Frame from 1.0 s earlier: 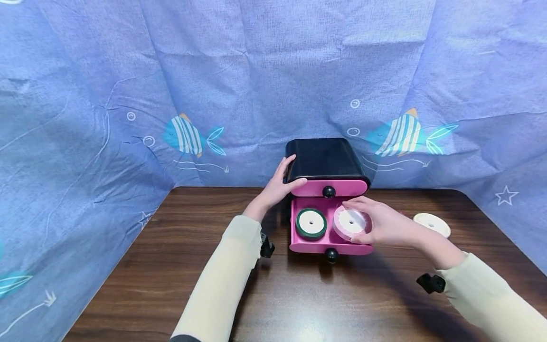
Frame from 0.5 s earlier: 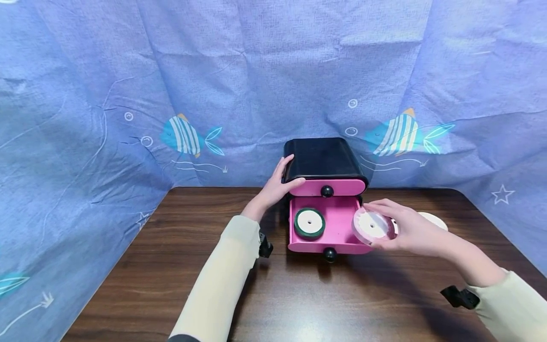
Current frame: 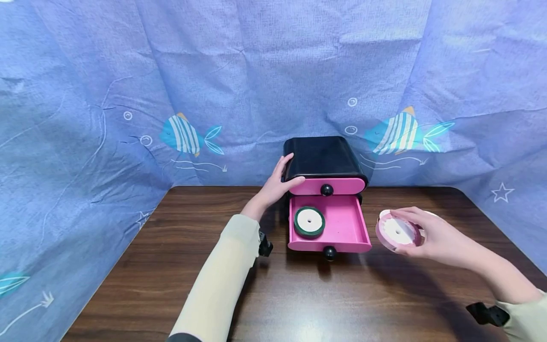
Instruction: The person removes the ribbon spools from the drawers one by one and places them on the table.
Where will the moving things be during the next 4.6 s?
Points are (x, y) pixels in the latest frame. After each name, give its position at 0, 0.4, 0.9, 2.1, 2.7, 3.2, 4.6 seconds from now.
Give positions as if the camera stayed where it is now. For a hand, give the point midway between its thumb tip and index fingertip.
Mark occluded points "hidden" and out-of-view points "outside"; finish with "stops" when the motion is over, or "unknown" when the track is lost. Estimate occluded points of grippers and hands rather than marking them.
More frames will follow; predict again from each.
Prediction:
light pink ribbon spool: (397, 234) (411, 239) (409, 250) stops
right hand: (396, 234) (409, 242) (406, 252) (407, 250) (377, 227) (345, 224) (308, 223)

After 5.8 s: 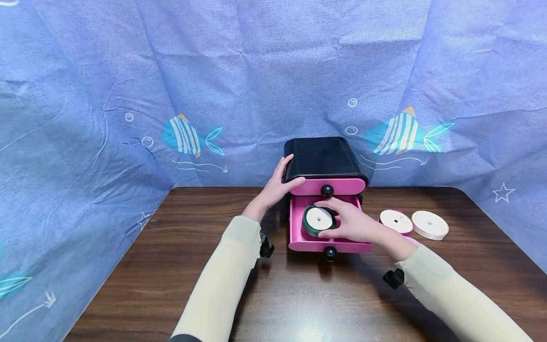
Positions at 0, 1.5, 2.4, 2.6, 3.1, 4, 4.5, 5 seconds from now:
dark green ribbon spool: (319, 220) (406, 231) (451, 246) (452, 247) (447, 250) (442, 251) stops
right hand: (317, 222) (406, 233) (451, 246) (454, 249) (448, 251) (426, 242) (376, 249) (360, 259)

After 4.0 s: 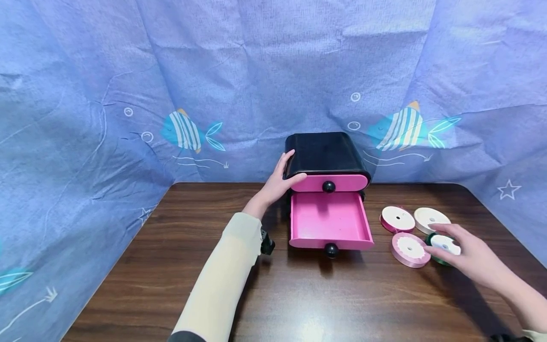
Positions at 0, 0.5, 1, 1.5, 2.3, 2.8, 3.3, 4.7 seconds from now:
pink drawer with black knob: (330, 222) (330, 222) (330, 222) (330, 222) (330, 222) (331, 219) (329, 212) (326, 201)
right hand: (430, 240) (378, 247) (362, 257) (341, 263) (327, 258) (329, 244) (327, 230) (322, 210)

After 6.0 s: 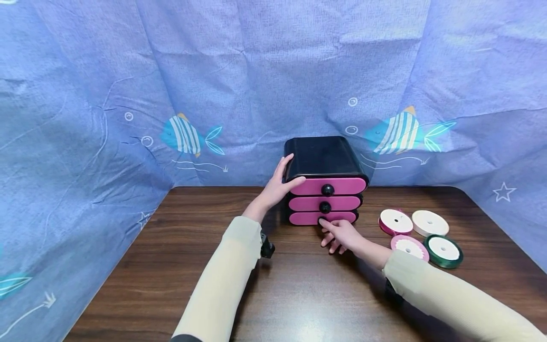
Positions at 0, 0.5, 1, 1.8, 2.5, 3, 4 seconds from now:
pink drawer with black knob: (322, 219) (322, 218) (323, 222) (326, 233) (326, 235) (327, 235) (327, 240)
white ribbon spool: hidden hidden hidden (337, 227) (338, 231) (338, 231) (339, 242)
right hand: (322, 228) (321, 226) (321, 233) (324, 252) (324, 256) (324, 259) (325, 272)

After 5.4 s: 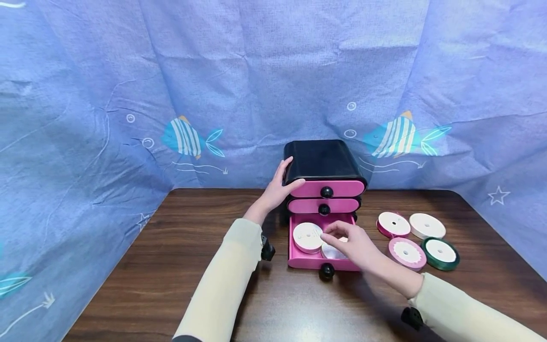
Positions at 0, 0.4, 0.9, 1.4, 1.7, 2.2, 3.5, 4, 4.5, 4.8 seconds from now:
pale lavender ribbon spool: (309, 237) (309, 237) (308, 236) (307, 236) (307, 235) (306, 233) (314, 231) (357, 241) (406, 259) (423, 274)
right hand: (323, 237) (312, 236) (307, 234) (305, 238) (306, 236) (303, 234) (310, 230) (352, 240) (404, 260) (422, 277)

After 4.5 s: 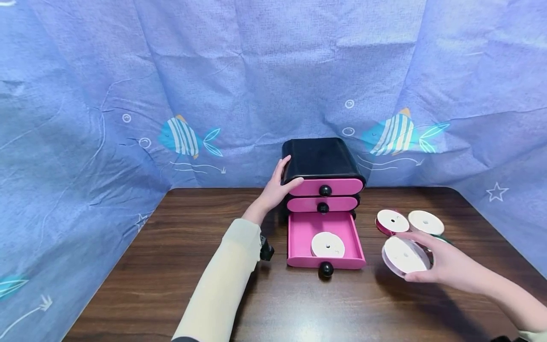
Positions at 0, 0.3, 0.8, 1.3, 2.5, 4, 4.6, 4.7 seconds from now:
pale lavender ribbon spool: (405, 257) (422, 272) (427, 288) (423, 287) (418, 294) stops
right hand: (402, 258) (420, 275) (424, 290) (420, 289) (379, 243) (328, 244) (324, 246) (324, 246)

